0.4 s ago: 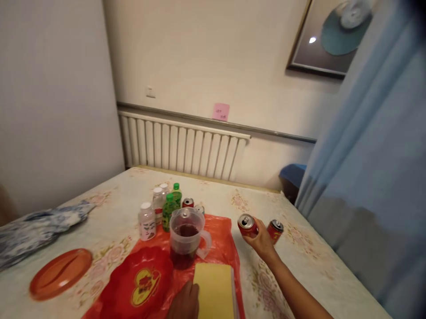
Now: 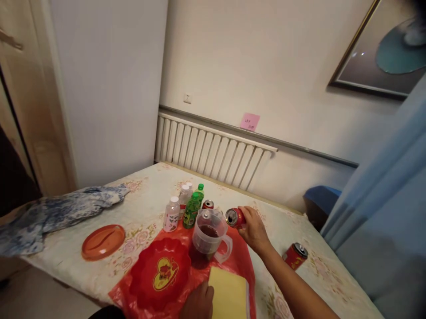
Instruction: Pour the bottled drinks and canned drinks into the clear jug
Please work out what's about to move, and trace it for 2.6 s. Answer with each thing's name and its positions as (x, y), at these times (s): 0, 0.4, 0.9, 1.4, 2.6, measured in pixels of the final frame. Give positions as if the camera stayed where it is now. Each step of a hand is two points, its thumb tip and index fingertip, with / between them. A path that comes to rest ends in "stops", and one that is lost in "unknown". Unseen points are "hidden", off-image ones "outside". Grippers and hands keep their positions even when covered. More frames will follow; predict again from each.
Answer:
red can with silver top: (236, 218) (228, 219) (225, 219) stops
right hand: (243, 225)/(237, 208) (237, 218)/(228, 207) (233, 215)/(224, 209) (230, 216)/(222, 208) (229, 215)/(221, 209)

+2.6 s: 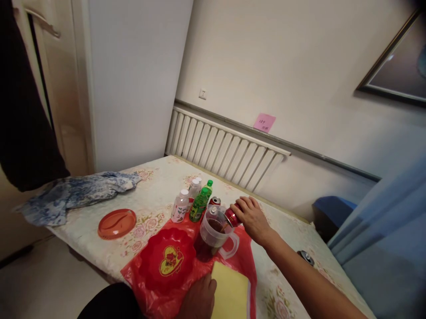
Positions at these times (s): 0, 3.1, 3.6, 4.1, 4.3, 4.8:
red can with silver top: (234, 215) (213, 214) stops
red can with black rim: (305, 260) (301, 259) (290, 253) (256, 222) (245, 217) (236, 215)
right hand: (239, 213)/(231, 206) (293, 261)/(300, 256) (282, 257)/(289, 251) (257, 232)/(258, 216) (250, 227)/(249, 210) (244, 214)/(239, 204)

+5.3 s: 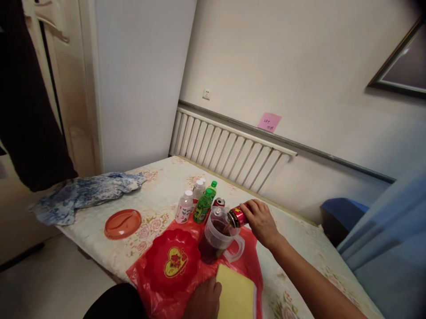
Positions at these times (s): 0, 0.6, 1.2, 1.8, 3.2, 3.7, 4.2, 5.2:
right hand: (247, 214)/(239, 206) (245, 214)/(237, 206) (245, 214)/(238, 206) (244, 214)/(238, 206) (235, 228)/(237, 220) (253, 268)/(250, 261) outside outside

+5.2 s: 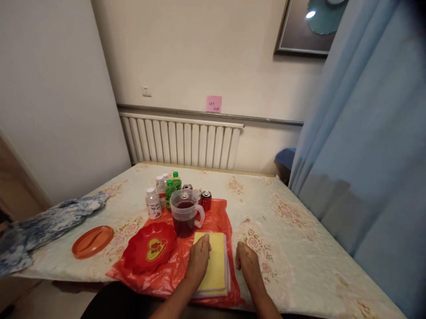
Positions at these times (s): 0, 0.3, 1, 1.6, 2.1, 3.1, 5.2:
red can with black rim: (206, 200) (206, 200) (206, 200) (206, 200) (206, 200) (206, 200) (192, 244)
left hand: (206, 234)/(209, 249) (204, 237)/(209, 255) (204, 241)/(210, 256) (204, 242)/(210, 257) (204, 242)/(210, 259) (204, 249)/(204, 256) (168, 255)/(185, 234)
right hand: (239, 241)/(239, 261) (236, 240)/(233, 263) (232, 244)/(232, 267) (231, 244)/(230, 268) (231, 245)/(230, 268) (220, 249)/(223, 265) (189, 250)/(197, 225)

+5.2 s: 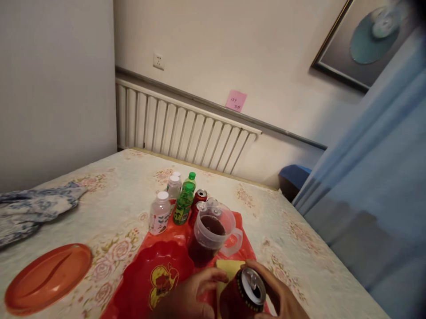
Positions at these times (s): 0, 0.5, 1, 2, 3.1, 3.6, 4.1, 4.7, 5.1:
red can with black rim: (242, 295) (219, 300) (215, 288) (214, 293) hidden hidden (172, 248) (174, 251) (174, 252)
clear plastic jug: (210, 234) (210, 234) (210, 234) (210, 234) (211, 235) (213, 238) (222, 243) (223, 251) (221, 253)
right hand: (254, 316)/(245, 262) outside/(219, 270) (221, 313)/(225, 256) (223, 315)/(223, 263) (234, 232)/(237, 248) (239, 230)/(243, 246) (246, 222)/(254, 239) (242, 225)/(253, 242) (239, 224)/(253, 239)

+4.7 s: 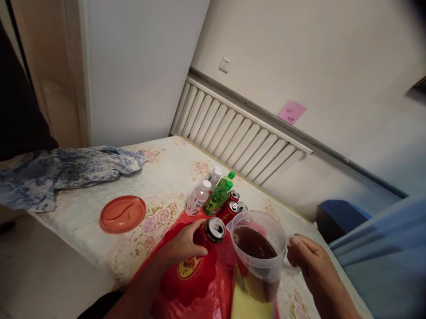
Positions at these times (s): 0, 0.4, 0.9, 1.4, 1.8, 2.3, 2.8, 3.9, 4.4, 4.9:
right hand: (289, 237)/(295, 259) (286, 235)/(297, 257) (281, 234)/(295, 256) (280, 235)/(294, 255) stops

